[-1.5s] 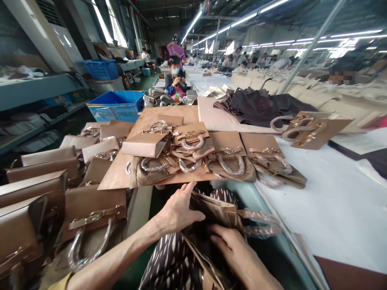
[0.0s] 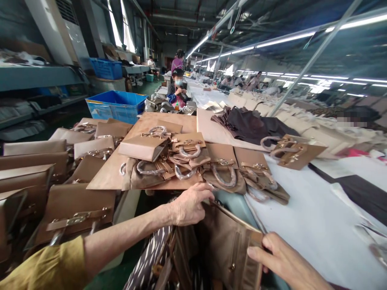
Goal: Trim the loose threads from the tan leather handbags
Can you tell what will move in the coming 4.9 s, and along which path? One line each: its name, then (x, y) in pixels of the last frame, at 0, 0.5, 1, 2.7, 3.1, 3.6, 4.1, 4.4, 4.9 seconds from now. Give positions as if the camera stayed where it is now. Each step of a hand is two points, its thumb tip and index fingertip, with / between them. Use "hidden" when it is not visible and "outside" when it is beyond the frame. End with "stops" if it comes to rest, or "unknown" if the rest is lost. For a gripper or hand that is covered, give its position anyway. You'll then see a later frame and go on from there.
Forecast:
tan leather handbag with soft brown body and wrapped handles: (218, 248) (219, 249) (209, 243) (225, 242) (227, 240) (227, 237) (228, 238) (224, 240) (222, 240)
left hand: (200, 213)/(216, 205) (216, 211)/(213, 213) (203, 206)/(198, 207) (214, 203)/(213, 208) (214, 202)/(212, 206) (210, 201)/(211, 205) stops
right hand: (249, 245)/(262, 258) (252, 247)/(270, 262) (247, 231)/(262, 235) unknown

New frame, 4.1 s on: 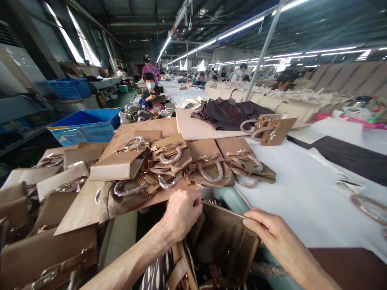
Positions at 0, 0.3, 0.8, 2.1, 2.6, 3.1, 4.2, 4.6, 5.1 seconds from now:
tan leather handbag with soft brown body and wrapped handles: (218, 244) (214, 248) (212, 248) (196, 269) (198, 269) (200, 273) (200, 273) (204, 269) (224, 266)
left hand: (194, 206)/(194, 211) (194, 206)/(194, 210) (194, 207)/(195, 211) (165, 234)/(187, 221) (181, 230)/(197, 226) (189, 230)/(188, 235) (184, 224)/(185, 229) (191, 220)/(199, 221) (195, 221)/(197, 229)
right hand: (242, 219)/(244, 231) (240, 220)/(234, 216) (224, 213)/(224, 221) unknown

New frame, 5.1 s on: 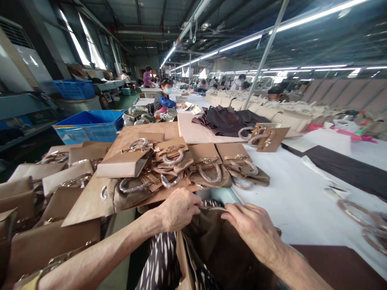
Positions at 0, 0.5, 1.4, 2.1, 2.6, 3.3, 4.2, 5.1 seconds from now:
tan leather handbag with soft brown body and wrapped handles: (221, 250) (214, 253) (211, 253) (211, 253) (219, 253) (220, 254) (221, 253) (215, 253)
left hand: (196, 212)/(198, 219) (196, 210)/(198, 217) (196, 211)/(200, 216) (196, 210)/(202, 216) (196, 211)/(202, 217) (200, 211)/(207, 217) (196, 217)/(204, 206) (198, 209)/(203, 214)
right hand: (223, 214)/(227, 217) (224, 218)/(219, 213) (219, 212)/(212, 216) (219, 209)/(216, 213) (216, 210)/(211, 216) (213, 210)/(209, 218) (211, 212)/(213, 221) (207, 211)/(207, 211)

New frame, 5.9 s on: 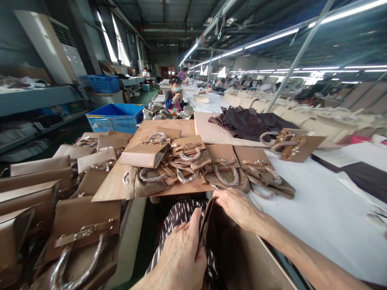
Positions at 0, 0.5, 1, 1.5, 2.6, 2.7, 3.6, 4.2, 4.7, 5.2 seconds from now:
tan leather handbag with soft brown body and wrapped handles: (233, 250) (196, 222) (204, 248) (202, 250) (205, 253) (206, 253) (206, 257) (208, 262) (207, 268) (206, 255)
left hand: (197, 255)/(197, 213) (179, 192)/(186, 190) (186, 222)/(192, 214) (191, 211)/(191, 216) (193, 215)/(198, 220) (194, 215)/(198, 221) (198, 219)/(201, 225) (201, 222)/(203, 230) (199, 221)/(203, 230) (177, 208)/(182, 216)
right hand: (219, 200)/(216, 205) (217, 195)/(221, 204) (224, 222)/(225, 231) (222, 225)/(224, 235) (218, 222)/(229, 232) (217, 222)/(228, 232) (214, 220)/(217, 232) (211, 225)/(219, 237) (207, 220)/(204, 232) (210, 220)/(222, 231)

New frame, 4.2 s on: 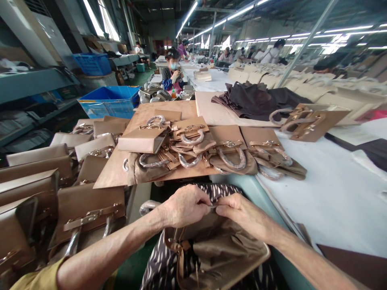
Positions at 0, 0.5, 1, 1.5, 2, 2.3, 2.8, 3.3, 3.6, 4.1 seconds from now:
tan leather handbag with soft brown body and wrapped handles: (215, 248) (214, 254) (213, 243) (213, 247) (212, 250) (211, 249) (209, 247) (209, 251) (210, 253) (212, 258)
left hand: (206, 209)/(209, 216) (204, 208)/(208, 216) (179, 196)/(185, 203) (189, 205)/(192, 211) (190, 208)/(193, 214) (191, 210)/(193, 215) (183, 195)/(186, 209) (180, 212)/(184, 216) (180, 211)/(186, 217) (185, 219)/(187, 219)
right hand: (217, 211)/(226, 222) (213, 207)/(210, 218) (216, 205)/(229, 217) (214, 208)/(225, 225) (204, 207)/(217, 224) (199, 208)/(211, 220) (197, 207)/(205, 220) (198, 210)/(209, 223) (192, 210)/(204, 224) (190, 212)/(205, 227)

